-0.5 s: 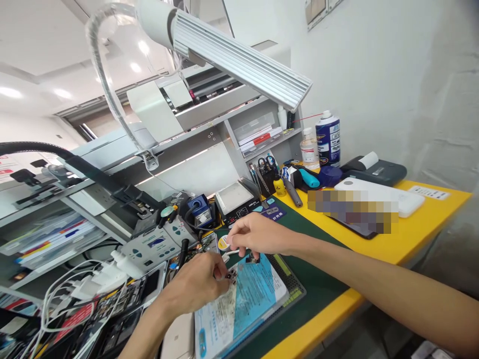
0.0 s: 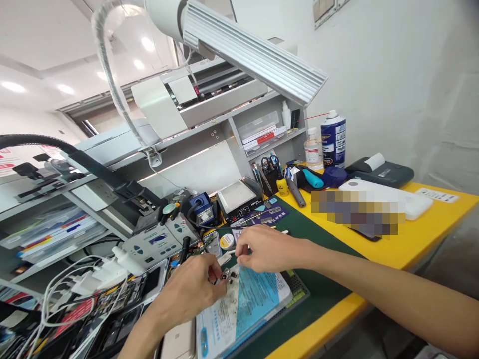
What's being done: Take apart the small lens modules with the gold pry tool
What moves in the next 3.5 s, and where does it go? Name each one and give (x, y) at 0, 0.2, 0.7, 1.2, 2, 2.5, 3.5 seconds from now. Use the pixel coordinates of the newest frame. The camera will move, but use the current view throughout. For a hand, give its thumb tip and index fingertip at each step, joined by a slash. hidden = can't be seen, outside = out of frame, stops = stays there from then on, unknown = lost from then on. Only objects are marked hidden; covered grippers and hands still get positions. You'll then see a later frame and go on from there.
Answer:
silver-framed multi-lens camera assembly: (227, 278) (224, 278) (216, 279) (218, 281) (215, 281) (214, 285) (216, 291)
left hand: (218, 285)/(218, 284) (215, 285)/(213, 284) (208, 285)/(206, 285) (210, 291)/(210, 290) (211, 287)/(211, 290) (210, 289)/(211, 292) (213, 294)/(215, 296)
right hand: (243, 262)/(243, 266) (239, 275)/(245, 276) (240, 273)/(241, 278) (232, 279)/(228, 276) (218, 285)/(215, 281) (221, 290)/(213, 291) (222, 290)/(216, 295)

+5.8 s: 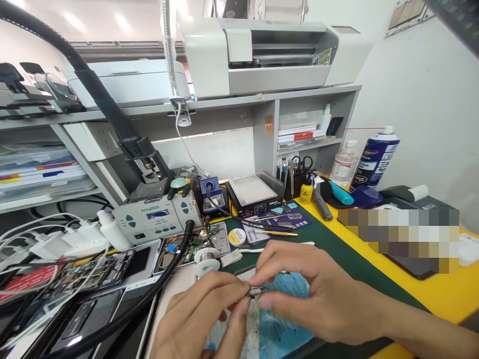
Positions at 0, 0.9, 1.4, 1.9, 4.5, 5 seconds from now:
silver-framed multi-lens camera assembly: (253, 291) (250, 293) (251, 292) (250, 289) (263, 298) (266, 308)
left hand: (234, 296)/(252, 292) (251, 286)/(249, 284) (253, 287)/(248, 289) (245, 285)/(242, 288) (258, 306)/(262, 302) (277, 310)/(258, 319)
right hand: (263, 304)/(251, 290) (260, 287)/(247, 283) (256, 286)/(249, 284) (257, 283)/(253, 286) (277, 302)/(271, 306) (277, 316)/(273, 307)

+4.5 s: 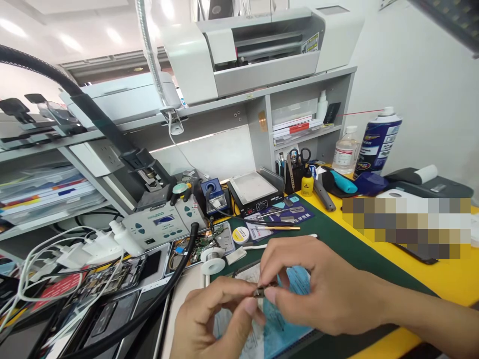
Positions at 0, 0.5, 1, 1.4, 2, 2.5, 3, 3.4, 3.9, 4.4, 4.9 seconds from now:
silver-framed multi-lens camera assembly: (259, 292) (264, 301) (262, 298) (262, 306) (216, 296) (209, 301) (207, 301) (207, 302) hidden hidden hidden
small single lens module: hidden hidden hidden hidden (257, 272) (249, 282) (248, 283) (247, 288) (252, 286) (254, 286) (256, 288)
left hand: (254, 300)/(259, 296) (273, 303)/(257, 312) (271, 300)/(255, 310) (258, 311)/(259, 312) (233, 280)/(238, 263) (221, 273)/(228, 262) (219, 273)/(222, 263) (219, 275)/(227, 267) (244, 297)/(251, 307) (246, 294)/(259, 295) (246, 294)/(260, 296)
right hand: (272, 295)/(266, 300) (274, 308)/(270, 300) (271, 305)/(268, 300) (274, 315)/(270, 310) (269, 273)/(266, 282) (259, 284)/(262, 289) (270, 294)/(256, 292) (272, 286)/(253, 287) (267, 288)/(259, 292) (269, 287)/(259, 291) (266, 284)/(258, 292)

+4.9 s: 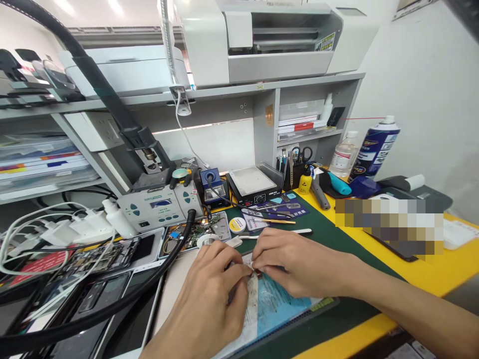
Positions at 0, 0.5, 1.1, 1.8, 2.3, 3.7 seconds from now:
small single lens module: (254, 271) (254, 270) (254, 269) (256, 270) (255, 272) (269, 279)
left hand: (243, 277)/(257, 279) (242, 276)/(255, 280) (239, 274)/(258, 273) (241, 275)/(261, 277) (233, 265)/(243, 271) (175, 231)/(175, 262)
right hand: (263, 269)/(254, 276) (263, 269)/(253, 276) (262, 268)/(253, 278) (262, 267)/(253, 276) (264, 267)/(255, 276) (286, 192)/(300, 208)

